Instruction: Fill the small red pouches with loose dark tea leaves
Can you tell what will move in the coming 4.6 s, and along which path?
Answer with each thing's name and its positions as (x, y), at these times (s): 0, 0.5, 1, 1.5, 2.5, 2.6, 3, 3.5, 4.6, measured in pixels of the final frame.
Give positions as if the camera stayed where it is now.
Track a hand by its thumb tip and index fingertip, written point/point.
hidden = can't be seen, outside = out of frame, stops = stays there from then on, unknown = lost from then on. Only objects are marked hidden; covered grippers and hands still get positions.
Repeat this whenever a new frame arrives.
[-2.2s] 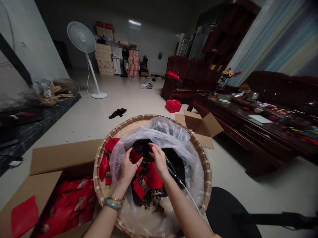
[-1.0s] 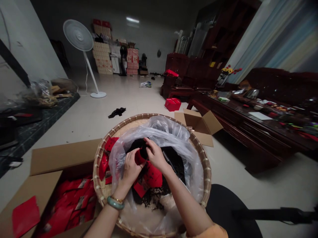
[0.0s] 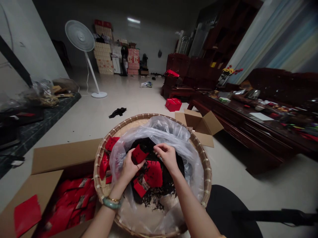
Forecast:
small red pouch: (139, 155) (146, 154) (145, 164) (143, 169) (144, 167) (144, 167) (145, 168) (147, 171) (149, 170)
black handheld heat sealer: (162, 157) hidden hidden hidden (168, 164) (165, 163) (165, 160) (157, 163) (161, 161)
left hand: (143, 160)/(136, 149) (143, 166)/(136, 147) (150, 158)/(150, 158) (147, 156)/(147, 159) (151, 164)/(148, 161) (152, 164)/(148, 161) (152, 165)/(149, 162) (155, 166)/(152, 163) (154, 169)/(154, 166)
right hand: (154, 148)/(153, 150) (154, 148)/(153, 150) (152, 154)/(151, 153) (150, 159)/(151, 158) (164, 164)/(166, 159) (163, 167)/(165, 157) (163, 164)/(162, 156) (158, 166)/(153, 161) (161, 164)/(157, 160)

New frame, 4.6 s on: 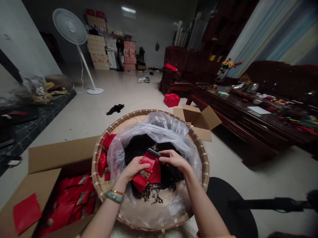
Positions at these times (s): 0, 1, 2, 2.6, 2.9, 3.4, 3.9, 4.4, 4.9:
small red pouch: (147, 166) (145, 169) (144, 169) (144, 171) (146, 169) (82, 159) hidden hidden hidden
small red pouch: (151, 177) (151, 177) (151, 177) (151, 177) (151, 177) (151, 172) (146, 171) (144, 172) (144, 173)
black handheld heat sealer: (159, 157) (155, 159) (160, 155) hidden hidden hidden (168, 162) stops
left hand: (152, 166)/(152, 162) (146, 152)/(149, 155) (149, 159)/(149, 154) (148, 155)/(145, 160) (144, 152)/(147, 156) (149, 176)/(146, 164) (145, 161)/(146, 158) (145, 161)/(145, 152) (144, 158)/(145, 157)
right hand: (159, 160)/(155, 156) (154, 163)/(150, 159) (158, 157)/(156, 153) (149, 158)/(150, 162) (154, 154)/(154, 161) (143, 144)/(139, 137) (153, 165)/(150, 155) (150, 165)/(147, 153) (150, 164)/(146, 152)

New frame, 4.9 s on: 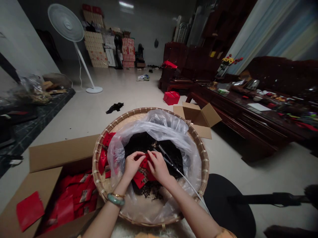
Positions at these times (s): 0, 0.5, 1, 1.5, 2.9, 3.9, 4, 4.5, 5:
small red pouch: (143, 171) (146, 164) (144, 164) (144, 164) (144, 157) (129, 150) stops
left hand: (144, 156)/(145, 155) (147, 157)/(146, 154) (146, 154)/(145, 152) (146, 155)/(146, 154) (141, 160)/(145, 148) (134, 151)/(126, 145) stops
right hand: (150, 161)/(146, 150) (153, 158)/(147, 150) (152, 159)/(150, 147) (152, 157)/(150, 153) (150, 146)/(142, 156) (135, 149)/(140, 140) (137, 148)/(140, 140) (146, 139)/(145, 138) (150, 140)/(147, 139)

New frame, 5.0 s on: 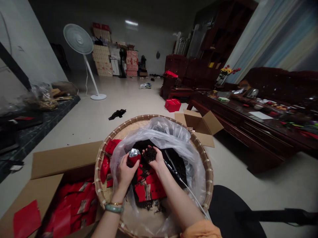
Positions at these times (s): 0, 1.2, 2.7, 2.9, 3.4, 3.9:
handful of dark tea leaves: (150, 155) (143, 150) hidden hidden hidden hidden
left hand: (137, 159)/(131, 153) (140, 162)/(137, 151) (139, 159)/(134, 150) (138, 158)/(132, 150) (139, 159)/(134, 150) (142, 161)/(137, 150)
right hand: (153, 147)/(150, 146) (151, 138)/(142, 141) (144, 162)/(143, 157) (148, 157)/(146, 155) (143, 151)/(140, 145) (144, 156)/(142, 155)

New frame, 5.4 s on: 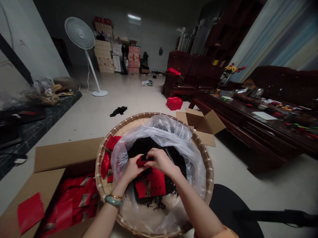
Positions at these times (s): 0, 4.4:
right hand: (145, 164)/(145, 161) outside/(196, 236)

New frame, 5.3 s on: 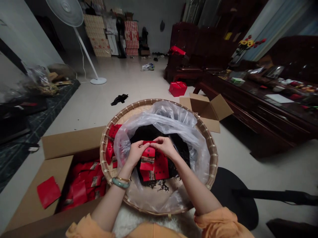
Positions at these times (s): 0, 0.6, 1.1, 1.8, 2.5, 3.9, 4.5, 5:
small red pouch: (148, 156) (151, 149) (148, 149) (155, 157) (152, 158) (152, 159) (152, 160) (152, 162)
black handheld heat sealer: hidden hidden (169, 145) (170, 147) (164, 149) (162, 146) (162, 146) (163, 149)
left hand: (150, 144)/(150, 145) (153, 161)/(153, 160) (152, 150)/(151, 146) (156, 164)/(158, 158) (159, 158)/(159, 151) (152, 140)/(155, 142) stops
right hand: (151, 144)/(152, 145) (158, 139)/(161, 142) (166, 147)/(168, 141) (171, 150)/(173, 141) (166, 157)/(163, 146) (162, 149)/(159, 144) (163, 149)/(159, 144) (162, 152)/(159, 147)

